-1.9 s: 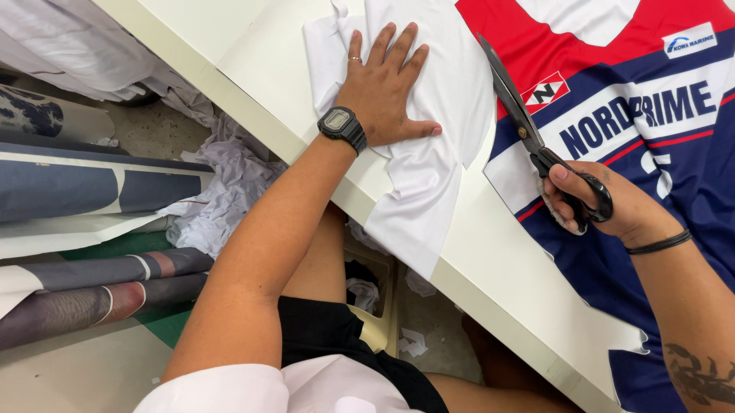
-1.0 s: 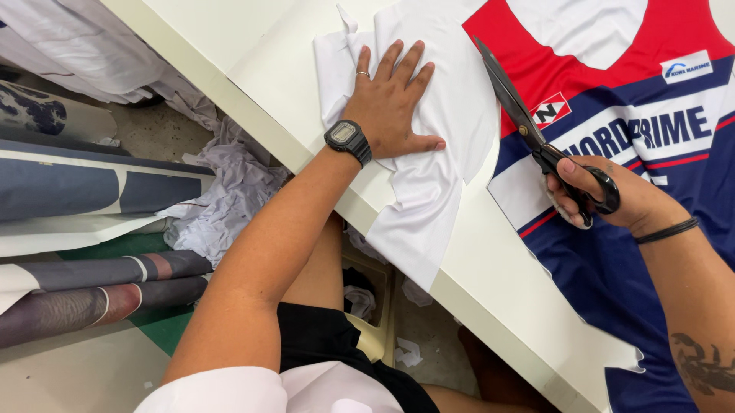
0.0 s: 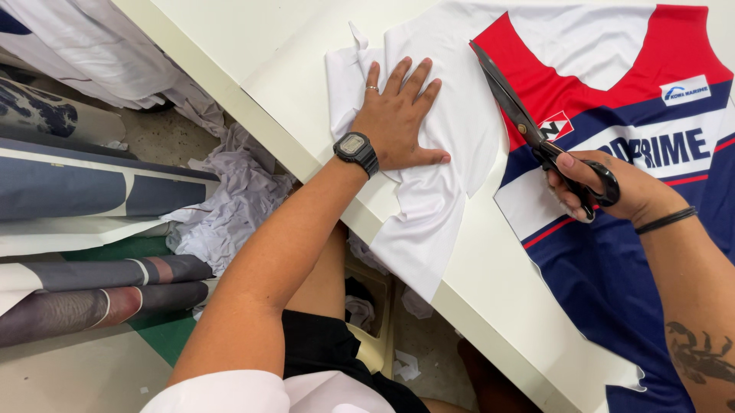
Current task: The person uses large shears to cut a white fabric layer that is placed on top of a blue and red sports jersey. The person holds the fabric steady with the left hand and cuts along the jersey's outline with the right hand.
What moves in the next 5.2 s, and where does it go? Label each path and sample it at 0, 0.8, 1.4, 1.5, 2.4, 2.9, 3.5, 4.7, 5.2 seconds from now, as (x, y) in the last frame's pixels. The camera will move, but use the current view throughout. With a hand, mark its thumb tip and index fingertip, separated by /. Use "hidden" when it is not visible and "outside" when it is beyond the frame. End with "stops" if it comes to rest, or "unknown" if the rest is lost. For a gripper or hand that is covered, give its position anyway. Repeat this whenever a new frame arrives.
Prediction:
large black-handled shears: (534, 138) (519, 116) (496, 90) (492, 86) (627, 244) (704, 333) (669, 324) hidden hidden
navy, red and white jersey panel: (660, 178) (660, 178) (660, 178) (660, 178) (660, 178) (702, 384) outside (614, 226) (728, 163)
white fabric offcut: (431, 172) (428, 172) (418, 175) (420, 173) (26, 268) (277, 298) hidden hidden hidden
left hand: (446, 161)/(434, 82) (444, 160)/(433, 81) (440, 160)/(428, 84) (440, 160)/(428, 85) (142, 208)/(122, 172) (242, 283)/(244, 263) (226, 271)/(237, 258) outside (495, 2)/outside
right hand: (558, 153)/(555, 188) (548, 128)/(540, 165) (526, 101)/(522, 140) (516, 105)/(523, 139) (650, 307)/(680, 318) (641, 350)/(669, 359) (616, 358)/(663, 377) unknown

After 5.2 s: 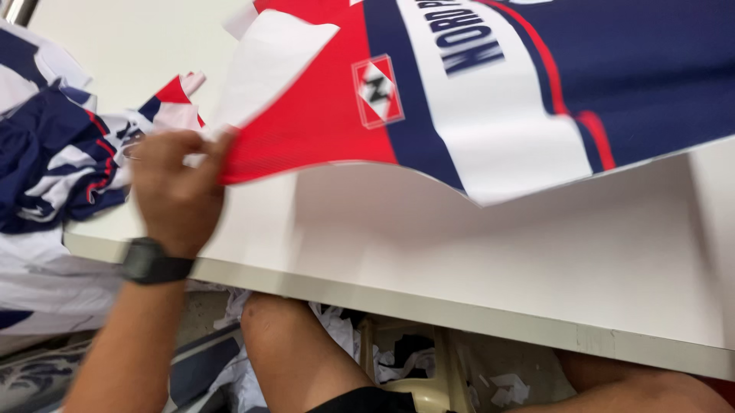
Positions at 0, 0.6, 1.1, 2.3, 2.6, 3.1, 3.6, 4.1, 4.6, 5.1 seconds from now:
large black-handled shears: hidden (699, 228) (568, 292) (433, 343) (435, 342) (434, 341) (431, 341) (431, 340) (420, 332) (416, 320)
navy, red and white jersey panel: (540, 80) (529, 151) (515, 168) (460, 218) (465, 220) (467, 219) (466, 218) (460, 217) (452, 213) (446, 212)
left hand: (219, 146)/(234, 132) (354, 275)/(337, 231) (341, 315)/(330, 281) (344, 314)/(336, 287) stops

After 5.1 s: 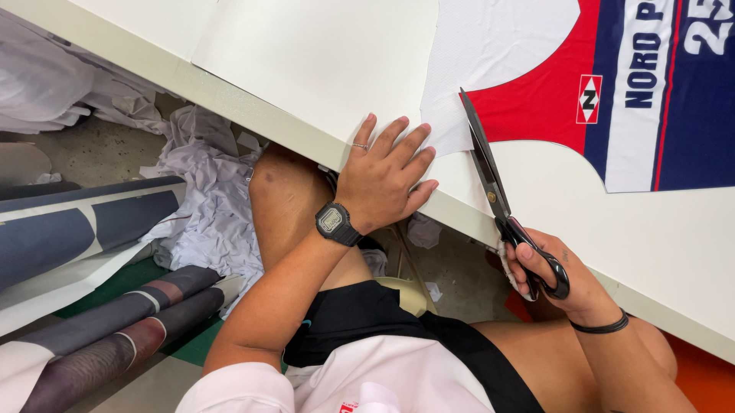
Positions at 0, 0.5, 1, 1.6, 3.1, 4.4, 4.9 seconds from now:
large black-handled shears: (498, 206) (497, 204) (497, 191) (530, 248) outside (483, 284) (473, 262)
navy, red and white jersey panel: (635, 89) (638, 90) (664, 73) (691, 62) outside outside (487, 14)
left hand: (432, 180)/(427, 152) (430, 182)/(427, 153) (430, 181)/(426, 152) (423, 134)/(422, 120) outside (456, 136)/(473, 123) (451, 180)/(461, 158)
right hand: (521, 243)/(510, 259) (513, 241)/(517, 265) (527, 221)/(509, 246) (538, 291)/(538, 299) outside (489, 333)/(468, 337) (474, 306)/(450, 310)

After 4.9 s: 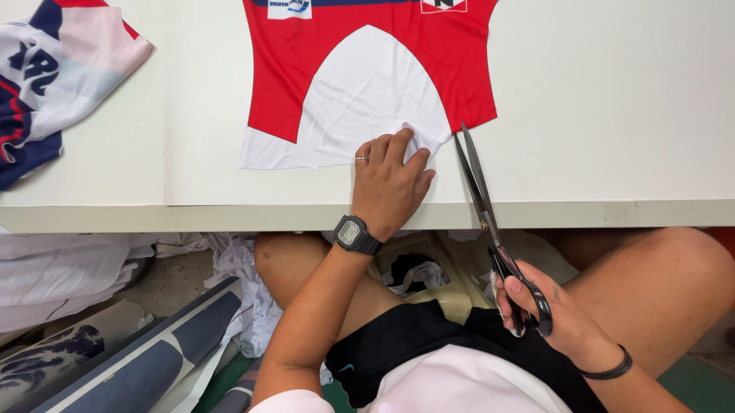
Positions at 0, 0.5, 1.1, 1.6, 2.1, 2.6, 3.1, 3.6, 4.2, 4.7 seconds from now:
large black-handled shears: (491, 235) (477, 225) (472, 216) (476, 214) (480, 213) (480, 210) (474, 192) (479, 187) (478, 170) (479, 163)
navy, red and white jersey panel: (370, 29) (364, 54) (362, 69) (362, 71) (361, 71) (356, 65) (350, 61) (351, 61) (351, 53) (353, 51)
right hand: (510, 278)/(496, 289) (490, 269)/(480, 279) (483, 256)/(475, 272) (483, 254)/(481, 273) (487, 252)/(496, 277) (496, 248)/(498, 273) (496, 224)/(493, 250) (497, 220)/(501, 247) (501, 201)/(501, 228) (501, 191)/(510, 222)

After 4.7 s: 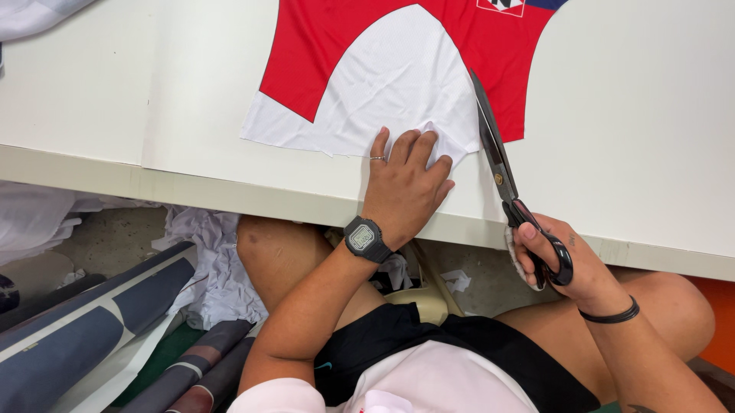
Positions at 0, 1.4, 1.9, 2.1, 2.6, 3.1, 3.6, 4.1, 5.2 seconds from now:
large black-handled shears: (505, 186) (515, 157) (526, 155) (526, 141) (533, 128) (540, 112) (538, 94) (545, 81) (543, 60)
navy, red and white jersey panel: (408, 34) outside outside outside outside outside outside outside outside
right hand: (524, 221)/(521, 251) (538, 187)/(541, 218) (545, 185)/(551, 214) (551, 170)/(557, 201) (552, 159)/(565, 184) (570, 138)/(576, 167) (566, 120)/(578, 147) (579, 97)/(589, 124) (573, 74)/(590, 99)

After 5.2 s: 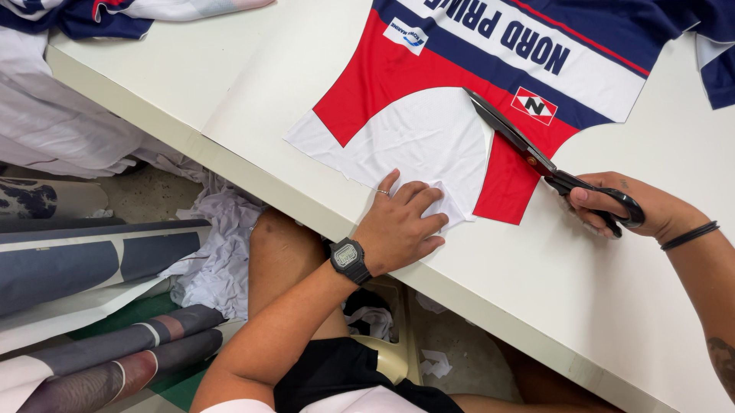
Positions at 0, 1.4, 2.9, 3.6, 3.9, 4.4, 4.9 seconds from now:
large black-handled shears: (542, 166) (585, 224) (464, 348) (451, 310) (451, 304) stops
navy, red and white jersey panel: (488, 52) (590, 137) (561, 215) (544, 221) (541, 223) (538, 223) (535, 219)
left hand: (437, 242)/(439, 222) (473, 125)/(487, 81) (380, 224)/(363, 181) (396, 223)/(373, 174) stops
right hand: (562, 186)/(575, 213) (570, 273)/(618, 254) outside/(461, 402) (462, 369)/(448, 363) (457, 362)/(447, 357) (453, 355)/(450, 361) (458, 353)/(464, 369)

